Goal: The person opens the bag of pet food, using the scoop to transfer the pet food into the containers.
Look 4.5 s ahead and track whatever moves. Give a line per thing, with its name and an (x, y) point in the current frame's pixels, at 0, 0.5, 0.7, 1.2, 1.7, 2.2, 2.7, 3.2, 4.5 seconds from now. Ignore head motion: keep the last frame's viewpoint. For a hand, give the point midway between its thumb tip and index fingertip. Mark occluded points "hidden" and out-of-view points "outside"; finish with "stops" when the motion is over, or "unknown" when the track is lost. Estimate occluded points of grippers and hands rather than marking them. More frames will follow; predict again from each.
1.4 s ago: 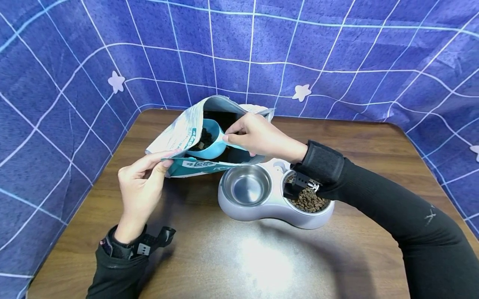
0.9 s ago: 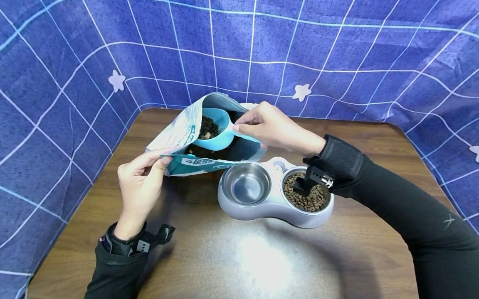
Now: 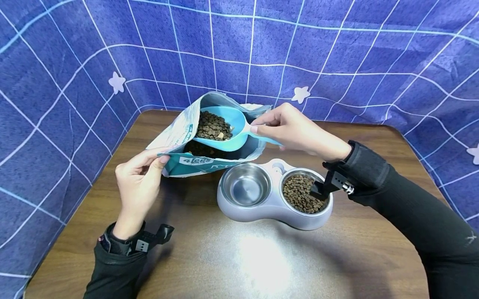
blue plastic scoop: (228, 130) (231, 128) (233, 128) (236, 128) (241, 125) (245, 124) (251, 121) (258, 120) (297, 103)
left hand: (163, 152) (162, 149) (161, 149) (161, 147) (160, 147) (160, 147) (160, 146) (159, 145) (156, 138)
right hand: (245, 131) (251, 129) (253, 127) (259, 126) (266, 125) (270, 123) (276, 121) (283, 119) (327, 104)

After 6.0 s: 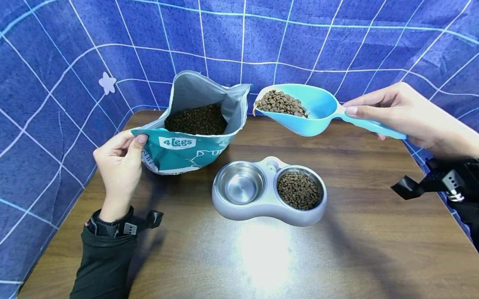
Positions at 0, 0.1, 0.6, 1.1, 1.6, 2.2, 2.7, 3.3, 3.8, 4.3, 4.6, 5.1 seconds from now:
blue plastic scoop: (314, 110) (313, 110) (307, 120) (301, 130) (295, 140) (286, 155) (279, 166) (275, 174) stops
right hand: (340, 112) (340, 113) (332, 122) (323, 130) (315, 140) (304, 152) (296, 162) (288, 169) (286, 169) stops

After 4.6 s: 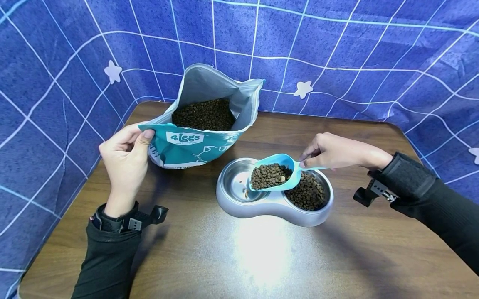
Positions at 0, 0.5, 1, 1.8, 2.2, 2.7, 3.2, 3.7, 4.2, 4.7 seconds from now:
blue plastic scoop: (284, 172) (284, 172) (284, 170) (285, 168) (282, 166) (279, 165) (283, 165) (284, 162) (279, 159) (276, 164)
right hand: (295, 167) (293, 166) (295, 165) (296, 162) (292, 161) (288, 161) (296, 162) (294, 159) (290, 158) (288, 162)

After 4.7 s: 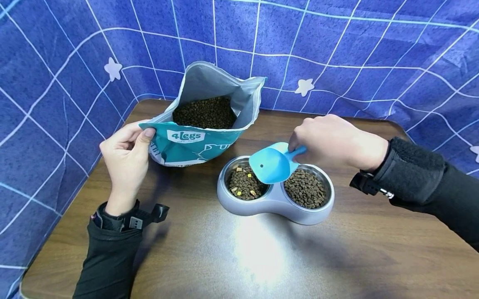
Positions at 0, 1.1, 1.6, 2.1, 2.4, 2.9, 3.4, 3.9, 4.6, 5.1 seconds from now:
blue plastic scoop: (277, 163) (323, 141) (307, 131) (290, 121) (278, 114) (259, 118) (243, 124) (231, 132) (218, 136) (212, 136)
teal and white pet food bag: (200, 122) (202, 125) (205, 129) (204, 133) stops
left hand: (150, 124) (151, 128) (155, 134) (160, 140) (160, 141) stops
right hand: (289, 160) (351, 133) unknown

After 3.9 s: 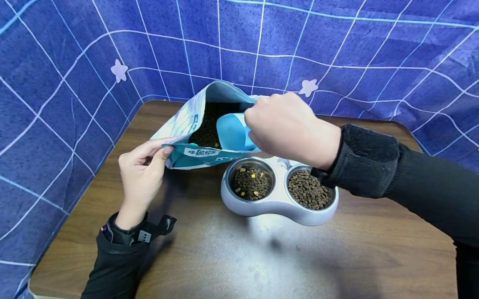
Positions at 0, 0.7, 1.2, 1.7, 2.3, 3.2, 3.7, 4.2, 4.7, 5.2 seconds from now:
blue plastic scoop: (235, 133) (222, 137) (217, 136) (215, 136) (216, 135) (212, 136) (209, 136) (205, 132) (208, 131) (210, 131)
right hand: (257, 129) (237, 136) (230, 136) (227, 138) (227, 136) (222, 136) (219, 135) (209, 131) (212, 130) (215, 131)

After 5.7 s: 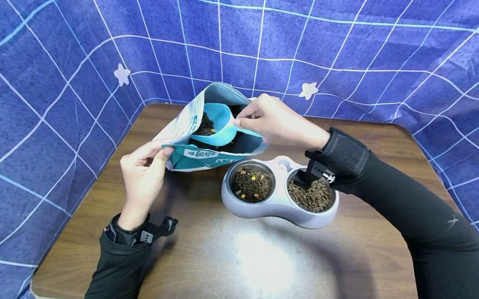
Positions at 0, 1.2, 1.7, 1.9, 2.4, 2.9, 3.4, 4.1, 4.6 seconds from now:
blue plastic scoop: (219, 125) (233, 121) (234, 122) (234, 122) (235, 125) (236, 124) (241, 120) (260, 106) (287, 102)
left hand: (166, 145) (167, 144) (167, 143) (167, 143) (166, 144) (165, 144) (166, 142) (163, 136) (161, 134)
right hand: (229, 125) (249, 121) (251, 120) (251, 120) (253, 121) (254, 119) (262, 118) (288, 104) (321, 101)

